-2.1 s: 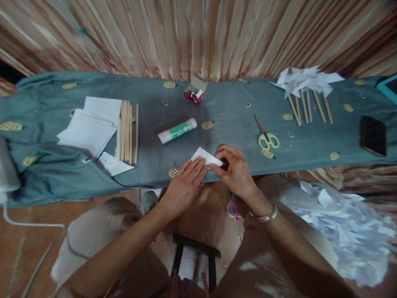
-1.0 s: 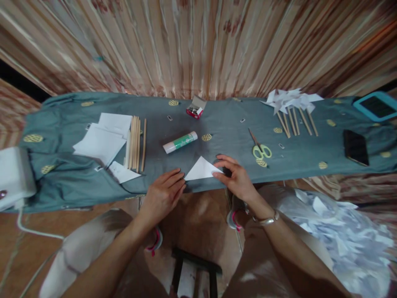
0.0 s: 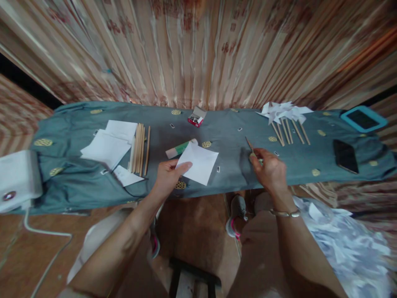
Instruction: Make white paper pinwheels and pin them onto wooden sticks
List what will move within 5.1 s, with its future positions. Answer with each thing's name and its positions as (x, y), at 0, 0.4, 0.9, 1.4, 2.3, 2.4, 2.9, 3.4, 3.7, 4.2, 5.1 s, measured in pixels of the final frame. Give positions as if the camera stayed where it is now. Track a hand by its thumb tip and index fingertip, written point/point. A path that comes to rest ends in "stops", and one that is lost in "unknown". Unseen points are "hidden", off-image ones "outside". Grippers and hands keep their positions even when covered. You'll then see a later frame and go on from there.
white paper square with diagonal creases: (198, 163) (194, 155) (180, 144) (170, 140) (180, 145) (180, 145) (180, 146) (184, 148) stops
scissors with light green handles: (253, 152) (250, 152) (212, 168) (205, 176) (201, 182) stops
left hand: (193, 165)/(190, 168) (187, 158)/(184, 164) (174, 149)/(173, 153) (166, 145)/(164, 147) (177, 150)/(175, 151) (177, 150)/(175, 152) (175, 151)/(174, 153) (179, 152)/(178, 153) (179, 152)/(179, 153) (181, 153)/(180, 155) (182, 153)/(181, 155)
right hand: (250, 157)/(250, 151) (252, 159)/(253, 156) (215, 173)/(211, 167) (211, 181)/(202, 177) (204, 191)/(195, 181) (203, 191)/(194, 181) (201, 192)/(195, 183) stops

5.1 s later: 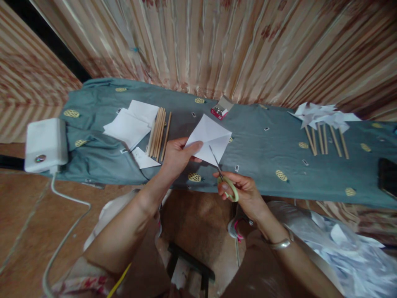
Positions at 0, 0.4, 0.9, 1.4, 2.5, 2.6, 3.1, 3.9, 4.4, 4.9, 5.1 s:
white paper square with diagonal creases: (209, 140) (209, 140) (206, 137) (223, 170) (222, 151) (222, 151) (203, 134) (209, 138) stops
scissors with light green handles: (222, 175) (222, 176) (249, 166) (247, 161) (242, 163) (241, 164) (218, 185) (219, 182) stops
left hand: (205, 143)/(202, 145) (204, 143)/(201, 145) (201, 141)/(198, 143) (220, 168)/(213, 171) (226, 157)/(217, 155) (224, 155)/(216, 155) (204, 140)/(199, 141) (210, 144)/(205, 144) stops
right hand: (219, 185)/(213, 177) (220, 185)/(213, 178) (249, 175)/(239, 168) (237, 174)/(240, 160) (228, 166)/(231, 158) (228, 166)/(230, 160) (213, 195)/(208, 186) (214, 190)/(209, 183) stops

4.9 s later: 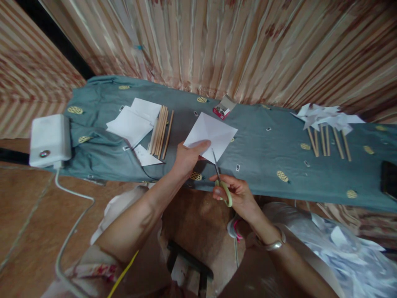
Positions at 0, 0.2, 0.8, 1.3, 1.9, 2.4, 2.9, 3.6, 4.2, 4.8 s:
white paper square with diagonal creases: (210, 137) (211, 136) (214, 140) (215, 141) (215, 142) (216, 142) (215, 141) (204, 132) (234, 166) (256, 149)
scissors with light green handles: (220, 180) (220, 179) (222, 178) (222, 178) (222, 178) (222, 177) (221, 177) (227, 180) (264, 150) (294, 146)
left hand: (212, 143)/(206, 141) (212, 144)/(207, 142) (215, 149)/(211, 146) (217, 150)/(212, 147) (217, 151)/(212, 148) (217, 151)/(213, 148) (217, 151)/(212, 148) (208, 136)/(203, 135) (231, 171)/(228, 170) (227, 159)/(224, 160)
right hand: (212, 189)/(211, 182) (212, 190)/(211, 182) (214, 186)/(211, 181) (214, 186)/(212, 181) (213, 186)/(213, 181) (214, 185)/(213, 181) (212, 186)/(213, 181) (222, 189)/(218, 185) (245, 157)/(251, 151) (269, 148)/(277, 146)

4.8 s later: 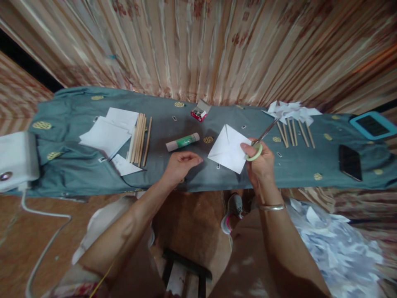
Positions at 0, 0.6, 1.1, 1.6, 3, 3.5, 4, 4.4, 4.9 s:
white paper square with diagonal creases: (230, 148) (194, 140) (188, 138) (190, 140) (191, 140) (191, 140) (191, 140) (193, 142) (193, 142)
scissors with light green handles: (259, 142) (224, 152) (210, 176) stops
left hand: (204, 160)/(202, 161) (191, 141)/(193, 143) (183, 141)/(188, 140) (186, 142)/(190, 143) (187, 142)/(190, 144) (187, 142)/(190, 143) (187, 142)/(189, 142) (187, 145)/(190, 144) (189, 145)/(191, 146)
right hand: (240, 146)/(247, 143) (218, 157)/(214, 157) (205, 183)/(201, 182) (204, 186)/(202, 183) (201, 187)/(202, 183) stops

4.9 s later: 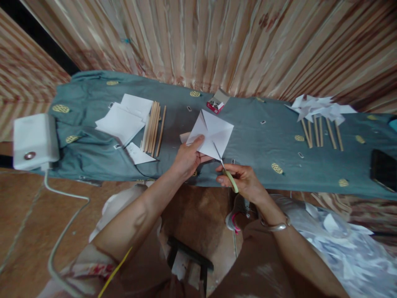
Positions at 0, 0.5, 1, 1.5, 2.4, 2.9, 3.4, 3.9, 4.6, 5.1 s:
white paper square with diagonal creases: (210, 134) (210, 135) (210, 135) (206, 132) (229, 153) (232, 138) (220, 134) (206, 125) (214, 129) (213, 129)
scissors with light green handles: (225, 170) (225, 169) (224, 168) (225, 172) (262, 146) (263, 143) (241, 148) (219, 173) (220, 167) (220, 167)
left hand: (205, 137)/(207, 138) (205, 138)/(208, 138) (205, 138)/(208, 138) (204, 134)/(204, 135) (225, 148)/(216, 149) (236, 154)/(231, 152) (225, 145)/(219, 144) (211, 136)/(206, 136) (217, 142)/(211, 144) (215, 143)/(210, 142)
right hand: (216, 181)/(216, 174) (216, 181)/(216, 174) (216, 179)/(217, 174) (217, 184)/(216, 177) (243, 157)/(247, 150) (244, 147)/(250, 145) (225, 152)/(228, 149) (213, 178)/(208, 178) (213, 174)/(208, 173) (213, 175)/(209, 173)

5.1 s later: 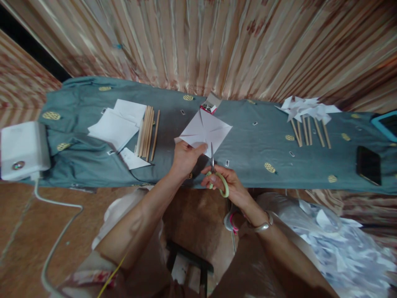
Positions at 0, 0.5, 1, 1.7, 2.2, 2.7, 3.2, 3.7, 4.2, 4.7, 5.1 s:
white paper square with diagonal creases: (206, 132) (206, 132) (205, 132) (204, 132) (206, 133) (206, 134) (205, 133) (206, 145) (206, 149) (217, 157) (217, 157)
scissors with light green handles: (213, 170) (214, 169) (214, 170) (213, 170) (215, 169) (214, 168) (213, 170) (253, 158) (250, 154) (249, 150) (253, 155)
left hand: (208, 146)/(204, 146) (208, 146)/(204, 145) (207, 146)/(203, 145) (206, 145)/(202, 142) (208, 147)/(204, 147) (209, 148)/(204, 146) (208, 146)/(203, 145) (209, 154)/(204, 149) (195, 156)/(196, 141) (188, 149)/(193, 137) (179, 142)/(187, 135)
right hand: (207, 178)/(204, 176) (208, 176)/(204, 176) (206, 177)/(205, 177) (204, 178)/(205, 176) (204, 178)/(207, 176) (203, 178)/(207, 177) (202, 180)/(206, 177) (245, 166)/(252, 156) (250, 159)/(256, 154) (243, 155)/(243, 150) (221, 159)/(217, 152)

